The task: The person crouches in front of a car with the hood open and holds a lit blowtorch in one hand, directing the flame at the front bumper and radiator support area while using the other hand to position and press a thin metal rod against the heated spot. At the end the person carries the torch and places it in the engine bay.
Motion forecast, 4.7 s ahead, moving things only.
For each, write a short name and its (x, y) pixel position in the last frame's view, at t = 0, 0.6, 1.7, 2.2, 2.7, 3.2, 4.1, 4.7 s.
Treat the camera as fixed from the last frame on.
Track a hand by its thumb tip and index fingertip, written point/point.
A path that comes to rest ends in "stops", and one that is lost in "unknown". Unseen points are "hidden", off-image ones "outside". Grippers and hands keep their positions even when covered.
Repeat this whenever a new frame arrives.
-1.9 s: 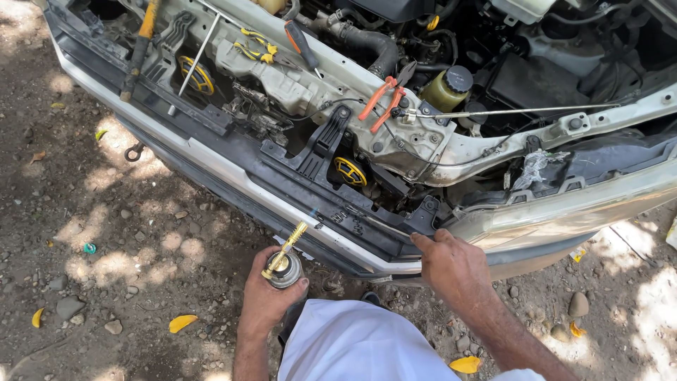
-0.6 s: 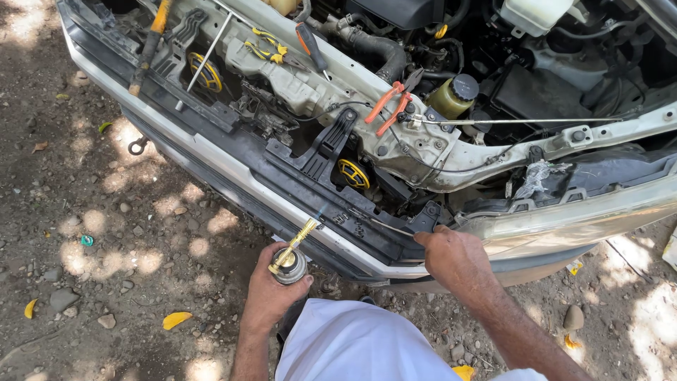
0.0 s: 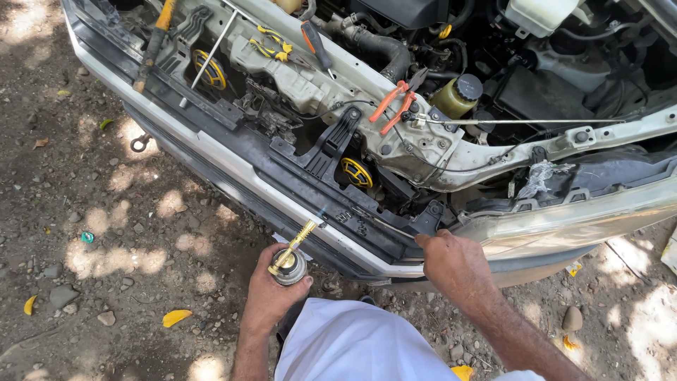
gas canister blowtorch with brass nozzle: (289, 262) (290, 263) (292, 262) (292, 264) (290, 264) (289, 265) (198, 275) (185, 287)
thin metal rod: (396, 229) (392, 226) (394, 224) (393, 225) (391, 224) (391, 229) (299, 251) (284, 270)
left hand: (309, 280)/(289, 249) (310, 281)/(291, 249) (313, 280)/(293, 248) (312, 282)/(293, 250) (309, 282)/(291, 251) (305, 284)/(286, 253) (217, 300)/(203, 261) (202, 313)/(193, 267)
right hand: (435, 250)/(419, 238) (428, 252)/(416, 232) (434, 244)/(417, 234) (433, 250)/(418, 232) (427, 247)/(414, 232) (421, 254)/(414, 240) (326, 289)/(322, 273) (310, 321)/(307, 301)

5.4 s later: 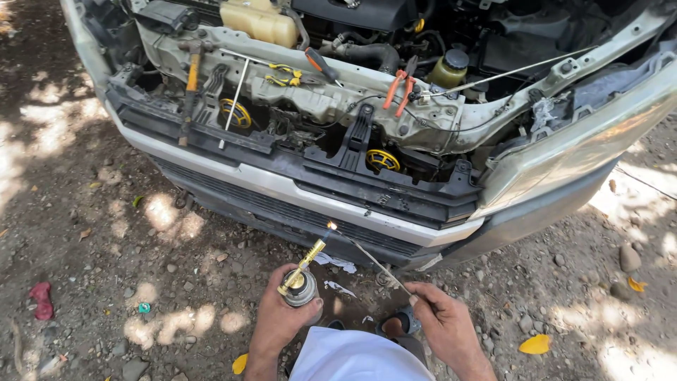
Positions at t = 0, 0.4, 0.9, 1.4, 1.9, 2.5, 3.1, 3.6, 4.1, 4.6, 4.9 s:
gas canister blowtorch with brass nozzle: (299, 283) (301, 280) (302, 279) (303, 277) (309, 274) (315, 273) (316, 270) (317, 270) (318, 269) (323, 273) (336, 282)
thin metal rod: (380, 265) (380, 262) (382, 260) (384, 259) (390, 259) (392, 256) (389, 255) (390, 254) (407, 259) (444, 225) (441, 213)
left hand: (320, 303)/(301, 269) (321, 299)/(302, 266) (321, 297)/(303, 264) (323, 295)/(305, 265) (329, 292)/(310, 261) (334, 290)/(316, 260) (336, 288)/(317, 259) (336, 287)/(317, 257) (336, 286)/(317, 256) (343, 289)/(324, 261) (360, 293)/(334, 270)
right hand: (414, 302)/(407, 288) (416, 301)/(407, 288) (418, 298)/(411, 283) (421, 296)/(413, 282) (425, 296)/(418, 283) (427, 293)/(421, 280) (424, 290)/(418, 278) (425, 289)/(419, 277) (435, 285)/(428, 277) (476, 226)/(472, 223) (473, 205)/(467, 203)

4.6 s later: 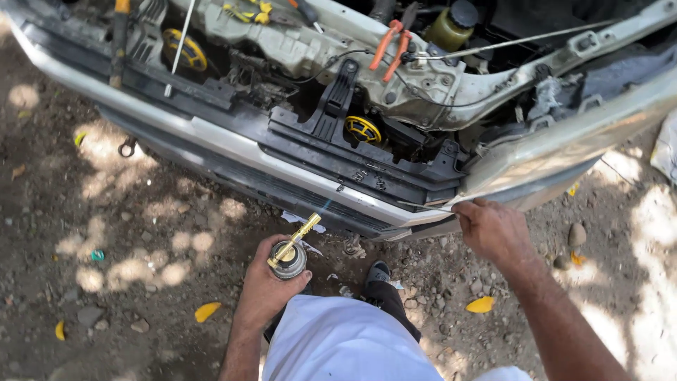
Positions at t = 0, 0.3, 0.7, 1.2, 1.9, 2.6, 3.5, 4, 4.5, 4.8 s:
gas canister blowtorch with brass nozzle: (288, 255) (302, 266) (339, 278) (347, 277) (347, 281) (347, 277) (347, 275) (347, 272) (322, 274) (301, 253)
thin metal rod: (426, 207) (426, 193) (426, 181) (422, 176) (424, 178) (420, 174) (419, 174) (408, 180) (386, 214) (382, 222)
left hand: (309, 274)/(290, 240) (327, 280)/(301, 250) (367, 284)/(332, 265) (374, 280)/(338, 264) (374, 284)/(339, 269) (374, 280)/(336, 266) (374, 279)/(338, 263) (373, 275)/(338, 261) (347, 281)/(316, 261) (328, 264)/(298, 236)
right hand: (460, 213)/(456, 208) (461, 190)/(455, 186) (459, 171)/(452, 167) (453, 166)/(447, 163) (457, 166)/(449, 164) (453, 163)/(444, 160) (452, 164)/(443, 160) (448, 176)/(441, 172) (431, 233)/(422, 226) (420, 242)/(411, 233)

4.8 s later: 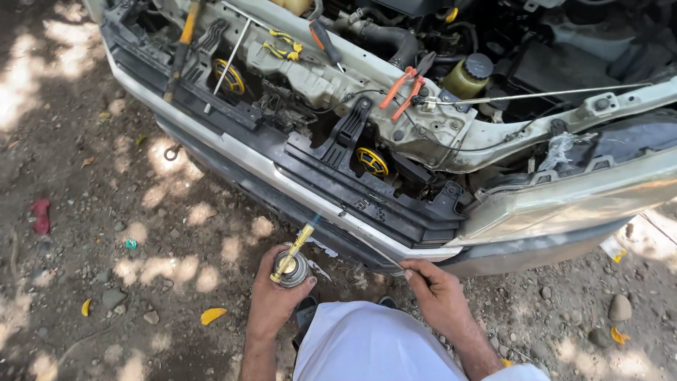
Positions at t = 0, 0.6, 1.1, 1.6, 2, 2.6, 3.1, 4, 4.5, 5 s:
gas canister blowtorch with brass nozzle: (290, 265) (298, 262) (299, 267) stops
left hand: (313, 280)/(291, 248) (320, 279)/(296, 245) (323, 284)/(297, 250) stops

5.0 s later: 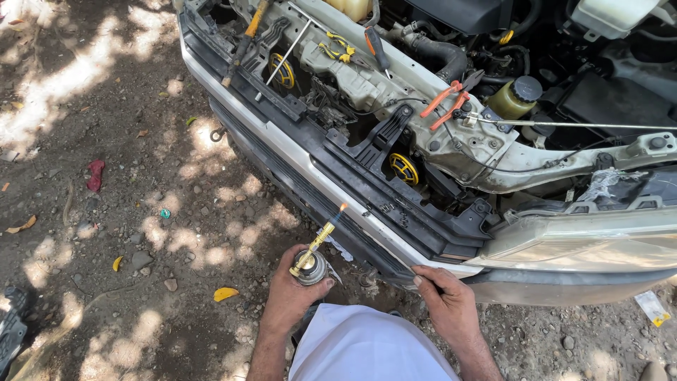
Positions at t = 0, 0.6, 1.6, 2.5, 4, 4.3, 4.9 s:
gas canister blowtorch with brass nozzle: (310, 262) (310, 262) (311, 263) (313, 264) (286, 252) stops
left hand: (331, 283)/(308, 248) (332, 283)/(309, 249) (331, 283)/(310, 248) (333, 284)/(313, 249) (302, 273)/(291, 240) stops
right hand: (418, 281)/(413, 268) (418, 281)/(414, 270) (419, 282)/(414, 270) (419, 284)/(414, 273) (406, 290)/(408, 284) stops

